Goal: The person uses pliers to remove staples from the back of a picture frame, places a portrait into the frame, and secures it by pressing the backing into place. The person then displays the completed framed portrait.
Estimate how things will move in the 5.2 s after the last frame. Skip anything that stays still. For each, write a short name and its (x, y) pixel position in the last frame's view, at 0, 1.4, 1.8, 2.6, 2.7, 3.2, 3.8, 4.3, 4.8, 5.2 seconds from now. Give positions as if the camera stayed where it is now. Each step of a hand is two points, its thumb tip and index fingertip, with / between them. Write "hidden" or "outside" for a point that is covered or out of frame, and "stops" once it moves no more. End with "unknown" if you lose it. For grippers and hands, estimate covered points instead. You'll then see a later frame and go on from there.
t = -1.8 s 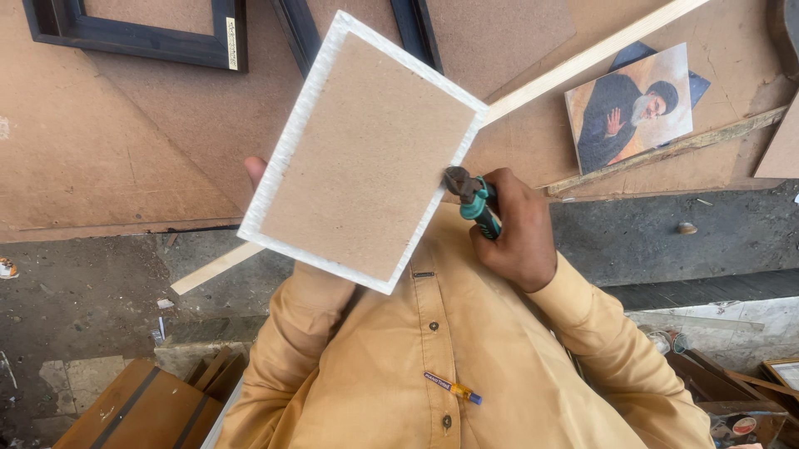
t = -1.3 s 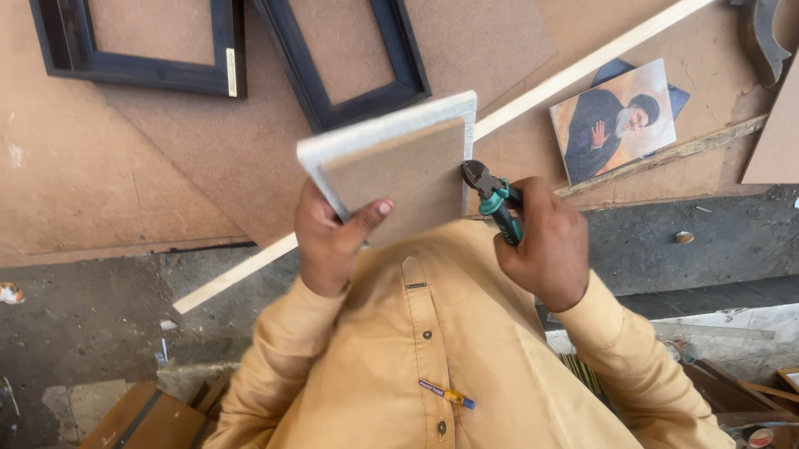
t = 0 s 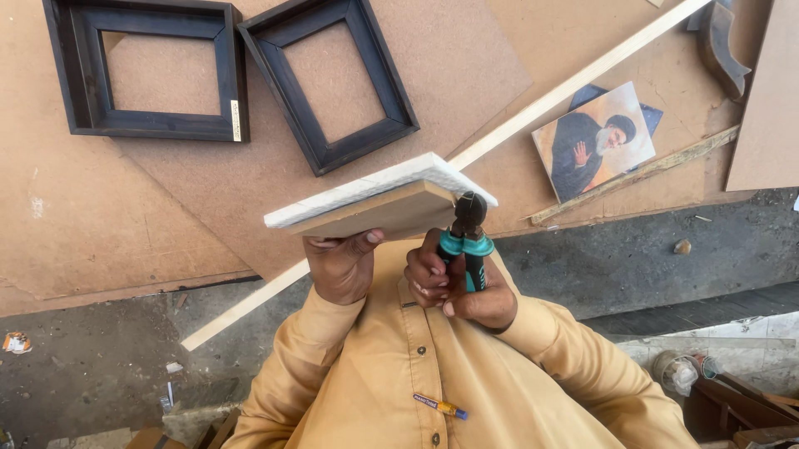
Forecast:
white-edged portrait board with brown backing: (378, 202) (348, 158) (343, 157) (347, 158) (349, 159) (352, 157) (320, 148) (394, 210) (326, 195) (370, 176)
teal-handled pliers: (467, 239) (464, 195) (459, 180) (472, 212) (468, 206) (471, 204) (479, 216) (505, 88) (468, 65) (474, 79)
left hand: (378, 234)/(360, 213) (348, 209)/(322, 181) (347, 205)/(329, 178) (342, 208)/(321, 175) (349, 205)/(329, 177) (347, 207)/(333, 176) (304, 188)/(289, 159) (371, 240)/(367, 210) (318, 212)/(311, 193) (341, 183)/(344, 165)
right hand: (450, 311)/(448, 269) (484, 223)/(493, 182) (475, 193)/(484, 174) (473, 240)/(472, 212) (476, 227)/(479, 193) (475, 236)/(477, 216) (478, 246)/(479, 221) (497, 127)/(522, 109) (459, 106)/(473, 80) (404, 185)/(400, 167)

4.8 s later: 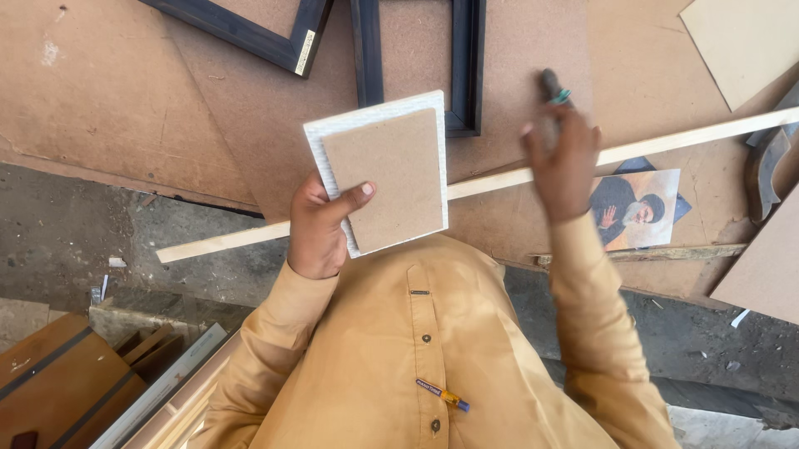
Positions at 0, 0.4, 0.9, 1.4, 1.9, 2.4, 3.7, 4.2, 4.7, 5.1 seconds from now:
white-edged portrait board with brown backing: (380, 175) (424, 169) (543, 142) (519, 122) (454, 78) (454, 92) (448, 111) (495, 107) (561, 168) (521, 144)
teal-handled pliers: (558, 97) (535, 110) stops
black wooden picture frame: (418, 52) (418, 52) (418, 52) (418, 52) (429, 85) (431, 96) (447, 111) (416, 118) (405, 119) (395, 120)
left hand: (367, 189)/(364, 167) (397, 167)/(402, 148) (381, 212)/(384, 194) (361, 142)/(350, 138) (382, 145)/(363, 112) (434, 133)/(426, 102) (404, 123)/(372, 96) (385, 92)/(374, 61) unknown
right hand: (526, 132)/(551, 112) (454, 191)/(450, 169) (561, 170)/(557, 151) (538, 145)/(538, 126) (482, 88)/(481, 75) (440, 135)/(458, 118) (486, 136)/(494, 112) (537, 126)/(530, 118) (601, 192)/(593, 173) (561, 163)/(553, 148)

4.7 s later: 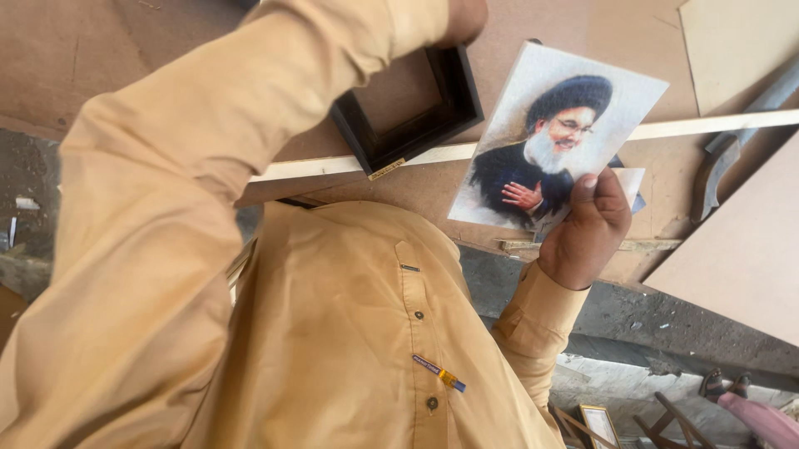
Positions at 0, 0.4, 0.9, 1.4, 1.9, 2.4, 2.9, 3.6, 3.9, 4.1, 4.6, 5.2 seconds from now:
white-edged portrait board with brown backing: (552, 143) (511, 114) (390, 57) (378, 66) (380, 70) (384, 75) (384, 72) (375, 72) (376, 74) (393, 78) (397, 84) (416, 91)
black wooden picture frame: (390, 72) (381, 72) (377, 64) (377, 72) (378, 77) (384, 81) (382, 77) (374, 77) (374, 79) (383, 84) (382, 95) (374, 106)
right hand: (590, 171)/(583, 151) (550, 138)/(543, 122) (439, 44)/(430, 36) (428, 50)/(422, 38) (437, 70)/(430, 48) (437, 90)/(418, 84) (426, 104)/(433, 72) (418, 130)/(421, 91) (411, 130)/(452, 64) (375, 132)/(414, 67) (390, 105)/(437, 40) (409, 103)/(434, 37)

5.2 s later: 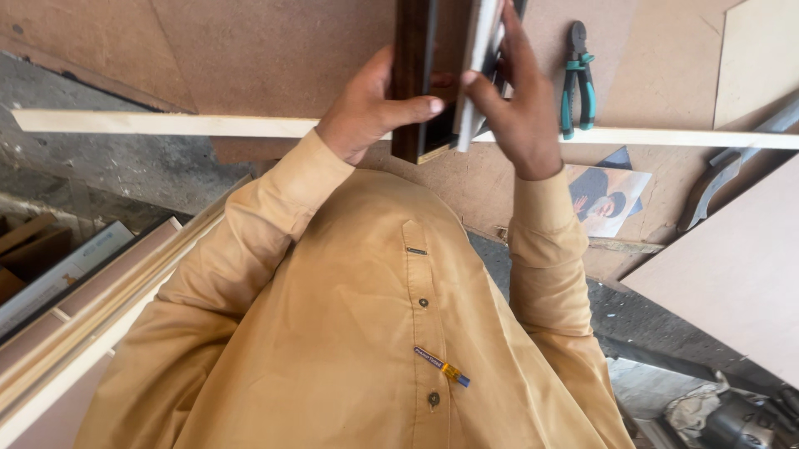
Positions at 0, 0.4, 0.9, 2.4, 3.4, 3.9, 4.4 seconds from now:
white-edged portrait board with brown backing: (478, 65) (511, 55) (520, 55) (386, 84) (375, 89) (377, 85) (364, 80)
teal-handled pliers: (578, 72) hidden hidden (479, 176) (464, 173) (476, 172) (512, 232)
black wooden picture frame: (434, 72) (431, 78) (426, 73) (468, 62) stops
left hand: (437, 110)/(433, 46) (453, 111)/(434, 46) (432, 101)/(415, 51) (377, 103)/(389, 65) (376, 110)/(389, 83) (382, 116)/(390, 86) (350, 97)/(360, 61)
right hand: (469, 77)/(511, 8) (531, 68)/(505, 46) (550, 67)/(525, 54) (504, 188)/(512, 158) (475, 200)/(488, 181) (483, 195)/(496, 168) (492, 253)/(489, 215)

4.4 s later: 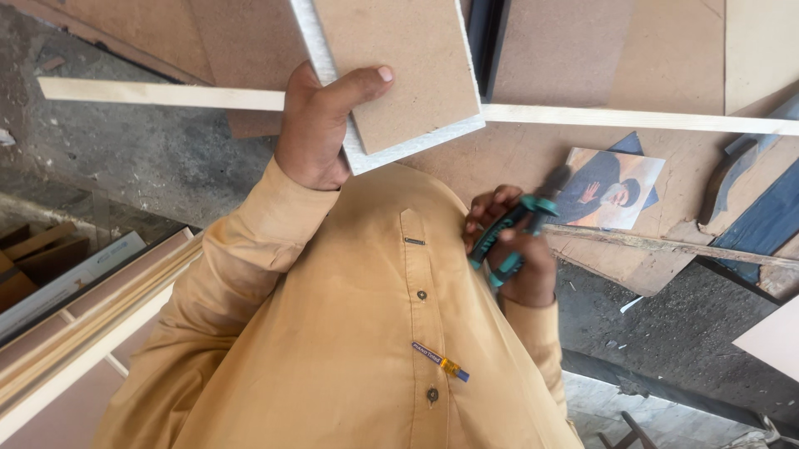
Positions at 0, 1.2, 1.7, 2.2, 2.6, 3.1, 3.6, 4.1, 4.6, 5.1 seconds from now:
white-edged portrait board with brown backing: (393, 69) (427, 93) (417, 72) (427, 79) (416, 70) (421, 73) (420, 71) (407, 67) (409, 67) (421, 47)
teal-handled pliers: (524, 222) (489, 168) (485, 146) (483, 151) (471, 142) (476, 146) (473, 141) (541, 185) (495, 159) (502, 169)
left hand: (381, 80)/(390, 53) (421, 101)/(432, 83) (422, 81)/(431, 84) (429, 90)/(439, 83) (427, 81)/(427, 98) (426, 79)/(429, 79) (430, 77)/(430, 86) (411, 72)/(409, 68) (416, 76)/(405, 93) (432, 85)/(418, 98)
right hand: (504, 243)/(502, 207) (518, 175)/(524, 159) (496, 162)/(498, 145) (499, 161)/(504, 139) (478, 158)/(485, 139) (485, 175)/(496, 138) (474, 152)/(489, 134) (498, 186)/(516, 173) (482, 170)/(500, 149) (483, 170)/(502, 152)

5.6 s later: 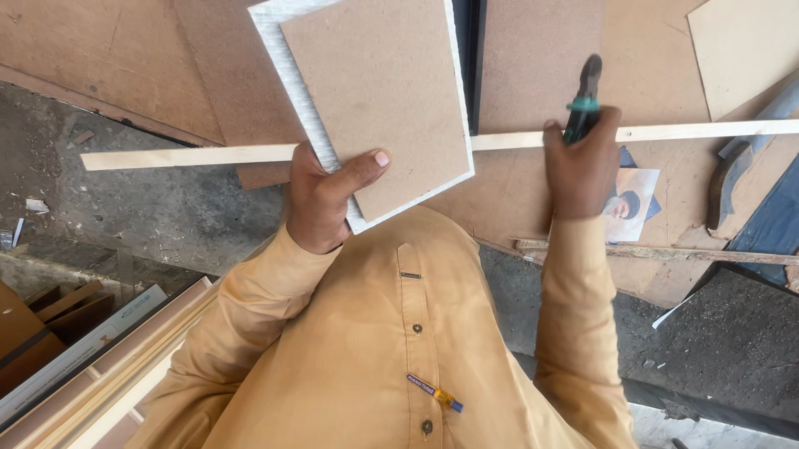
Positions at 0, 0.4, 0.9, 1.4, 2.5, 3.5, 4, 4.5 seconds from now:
white-edged portrait board with brown backing: (370, 100) (382, 91) (500, 74) (466, 53) (416, 58) (427, 91) (448, 97) (440, 172)
teal-handled pliers: (584, 102) (558, 77) stops
black wooden picture frame: (468, 62) (468, 62) (468, 62) (468, 62) (392, 25) (418, 47) (438, 61) (439, 127)
left hand: (377, 162)/(377, 157) (391, 167)/(389, 164) (480, 198)/(456, 118) (336, 87)/(331, 76) (382, 88)/(344, 57) (374, 95)/(367, 70) (390, 106)/(378, 72) (388, 156)/(375, 129)
right hand: (550, 125)/(579, 121) (533, 96)/(583, 58) (517, 124)/(508, 93) (516, 41)/(506, 19) (471, 56)/(477, 33) (470, 119)/(480, 88) (482, 142)/(499, 101) (499, 201)/(523, 197)

